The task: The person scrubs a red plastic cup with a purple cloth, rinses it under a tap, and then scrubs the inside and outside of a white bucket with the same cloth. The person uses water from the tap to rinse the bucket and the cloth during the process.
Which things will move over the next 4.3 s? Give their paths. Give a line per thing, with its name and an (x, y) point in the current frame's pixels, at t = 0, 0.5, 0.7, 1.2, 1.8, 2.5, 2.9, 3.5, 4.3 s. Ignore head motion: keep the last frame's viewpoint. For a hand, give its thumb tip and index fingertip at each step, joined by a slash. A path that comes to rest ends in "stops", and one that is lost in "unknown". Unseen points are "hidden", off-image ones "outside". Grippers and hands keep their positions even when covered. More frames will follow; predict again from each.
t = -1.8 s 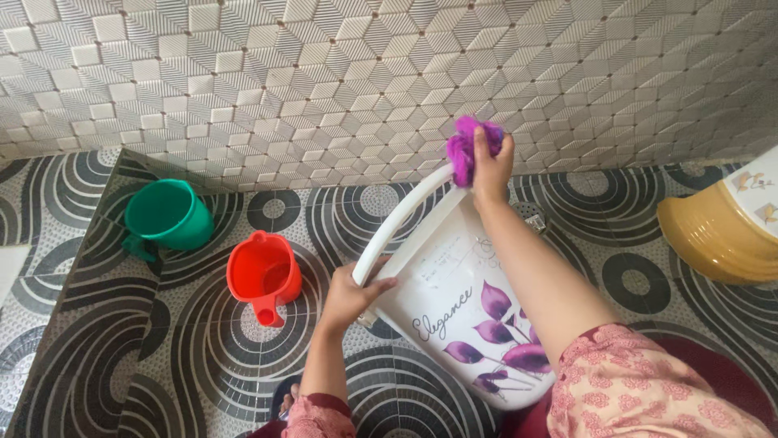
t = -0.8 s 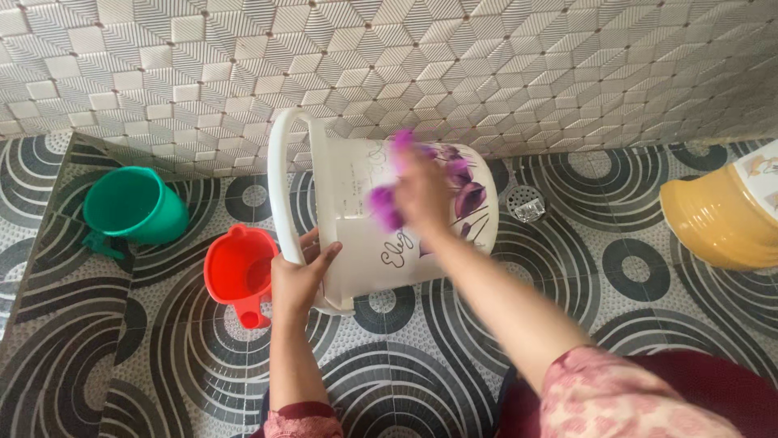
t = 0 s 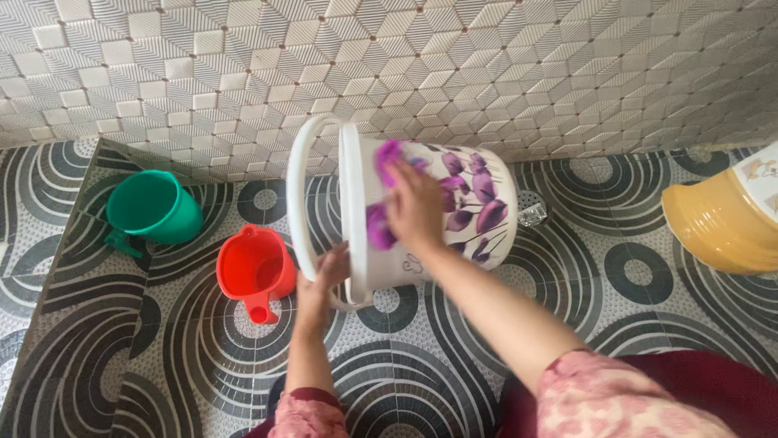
white bucket with purple floral print: (419, 213) (412, 206) (421, 199) (435, 196) (425, 215) (402, 211) (407, 216) (414, 201) (416, 211)
purple cloth: (388, 195) (437, 176) (447, 172) (425, 176) (391, 202) (355, 224) (357, 220) (407, 200) (373, 196)
left hand: (332, 253)/(342, 245) (300, 231)/(265, 216) (286, 243)/(276, 237) (329, 269)/(310, 284) (364, 217)/(370, 239) (317, 224)/(333, 243) (302, 224)/(336, 238) (342, 232)/(347, 233) (316, 245)/(330, 261)
right hand: (394, 191)/(391, 165) (441, 169)/(444, 150) (452, 167)/(456, 146) (431, 170)/(428, 151) (398, 200)/(398, 192) (347, 226)/(344, 203) (344, 219)/(347, 195) (418, 192)/(419, 174) (373, 183)/(371, 162)

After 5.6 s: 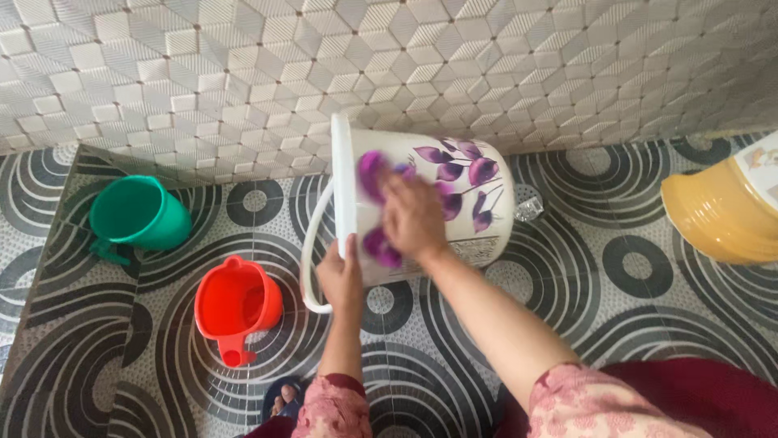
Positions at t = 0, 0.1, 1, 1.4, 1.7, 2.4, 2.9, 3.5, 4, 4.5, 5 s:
white bucket with purple floral print: (417, 207) (406, 213) (395, 219) (384, 239) (398, 241) (407, 240) (397, 225) (392, 223) (395, 227) (393, 237) (408, 235)
purple cloth: (378, 209) (420, 191) (425, 181) (333, 253) (348, 204) (351, 225) (366, 272) (368, 228) (428, 191) (353, 235) (370, 213)
left hand: (351, 240)/(352, 248) (338, 249)/(340, 254) (311, 259)/(318, 254) (295, 222)/(299, 233) (308, 245)/(313, 253) (321, 228)/(323, 244) (318, 235)/(327, 244) (324, 203)/(301, 197) (315, 244)/(303, 227) (323, 228)/(307, 242) (347, 256)/(326, 254)
right hand: (390, 206)/(389, 188) (429, 181)/(422, 163) (426, 163)/(429, 146) (325, 255)/(317, 217) (352, 191)/(353, 171) (348, 210)/(349, 182) (356, 284)/(333, 269) (372, 230)/(366, 203) (437, 176)/(438, 167) (353, 227)/(351, 200) (366, 181)/(370, 185)

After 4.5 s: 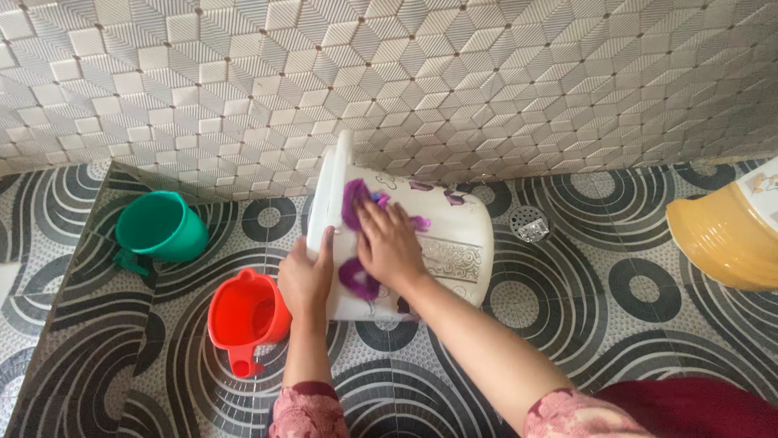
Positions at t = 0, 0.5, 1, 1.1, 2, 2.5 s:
white bucket with purple floral print: (399, 241) (413, 238) (413, 241) (411, 241) (406, 231) (417, 217)
purple cloth: (360, 237) (377, 218) (387, 217) (424, 208) (436, 206) (420, 202)
left hand: (332, 229)/(316, 244) (353, 257)/(334, 255) (348, 237)/(330, 237) (341, 232)/(329, 241) (303, 288)/(320, 281) (329, 282)/(334, 285)
right hand: (360, 230)/(359, 204) (374, 186)/(377, 191) (388, 200)/(384, 179) (426, 186)/(426, 175) (441, 181)/(442, 168) (426, 181)/(427, 162)

